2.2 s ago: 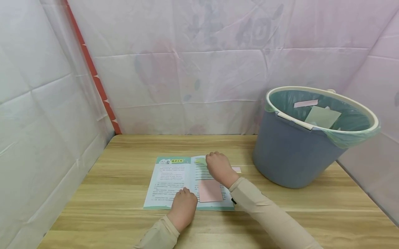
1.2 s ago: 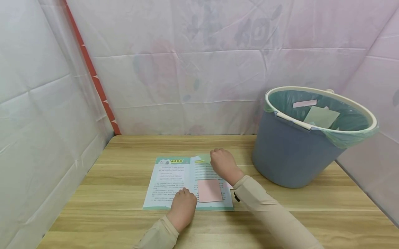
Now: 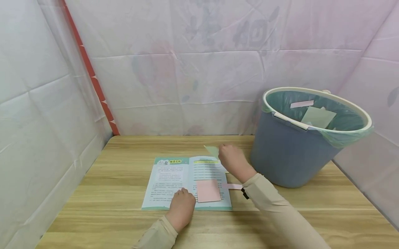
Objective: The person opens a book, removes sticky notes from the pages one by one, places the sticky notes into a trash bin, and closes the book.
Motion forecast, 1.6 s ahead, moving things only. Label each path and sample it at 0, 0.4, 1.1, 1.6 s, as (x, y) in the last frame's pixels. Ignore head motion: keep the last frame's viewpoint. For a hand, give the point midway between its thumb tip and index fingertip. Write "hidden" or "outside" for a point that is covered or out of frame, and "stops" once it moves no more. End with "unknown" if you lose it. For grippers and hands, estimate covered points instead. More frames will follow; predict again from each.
green square sticky note: (213, 151) (220, 145) (235, 127) (265, 104)
right hand: (229, 155) (237, 150) (254, 131) (283, 110)

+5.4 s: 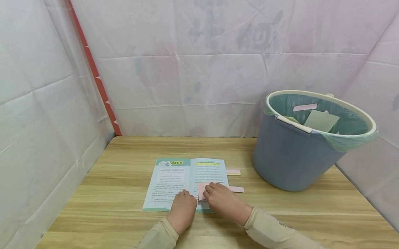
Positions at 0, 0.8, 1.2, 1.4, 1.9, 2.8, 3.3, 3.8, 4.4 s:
pink square sticky note: (206, 192) (207, 186) (208, 183) (210, 181) (212, 177) (219, 168) (231, 149) (258, 118) (296, 100)
right hand: (216, 201) (222, 193) (225, 189) (227, 186) (231, 184) (236, 177) (248, 154) (281, 125) (321, 107)

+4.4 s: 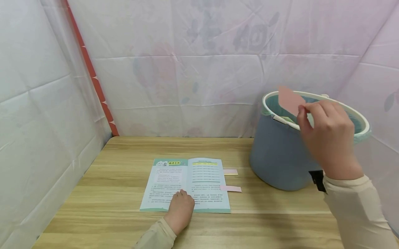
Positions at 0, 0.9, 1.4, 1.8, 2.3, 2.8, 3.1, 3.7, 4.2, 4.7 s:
pink square sticky note: (291, 101) (310, 114) hidden hidden hidden hidden hidden hidden hidden hidden
right hand: (315, 108) (330, 110) (326, 111) (314, 113) (278, 131) (257, 148) (250, 158) (242, 180) (238, 192) (238, 192)

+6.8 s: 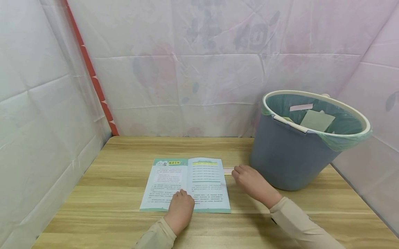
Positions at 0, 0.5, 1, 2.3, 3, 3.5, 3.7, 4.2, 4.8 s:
right hand: (244, 180) (249, 164) (263, 142) (322, 114) (304, 121) (269, 144) (258, 156) (242, 179) (237, 189)

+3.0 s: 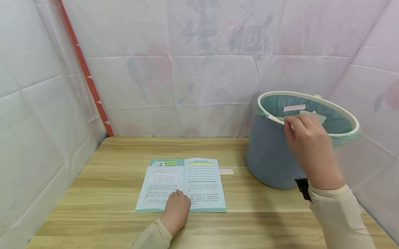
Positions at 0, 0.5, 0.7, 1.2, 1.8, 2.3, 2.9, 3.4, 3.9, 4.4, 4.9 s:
left hand: (188, 205) (188, 205) (188, 205) (187, 205) (188, 206) (188, 204) (188, 204) (188, 204) (202, 199) (210, 197) (187, 194)
right hand: (297, 121) (264, 143) (252, 155) (238, 179) (233, 188) (229, 193) (227, 195) (228, 188) (220, 178) (201, 166) (188, 170)

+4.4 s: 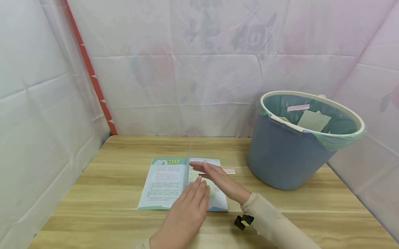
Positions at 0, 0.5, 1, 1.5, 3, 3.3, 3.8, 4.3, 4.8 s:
green square sticky note: (211, 189) (211, 189) (211, 189) (211, 189) (197, 181) (198, 182) (200, 181) (203, 179) (206, 177)
left hand: (211, 196) (189, 193) (180, 197) (176, 202) stops
right hand: (203, 165) (190, 169) (187, 184) (193, 194) (211, 194) (214, 192) (218, 189) (221, 186) (224, 184)

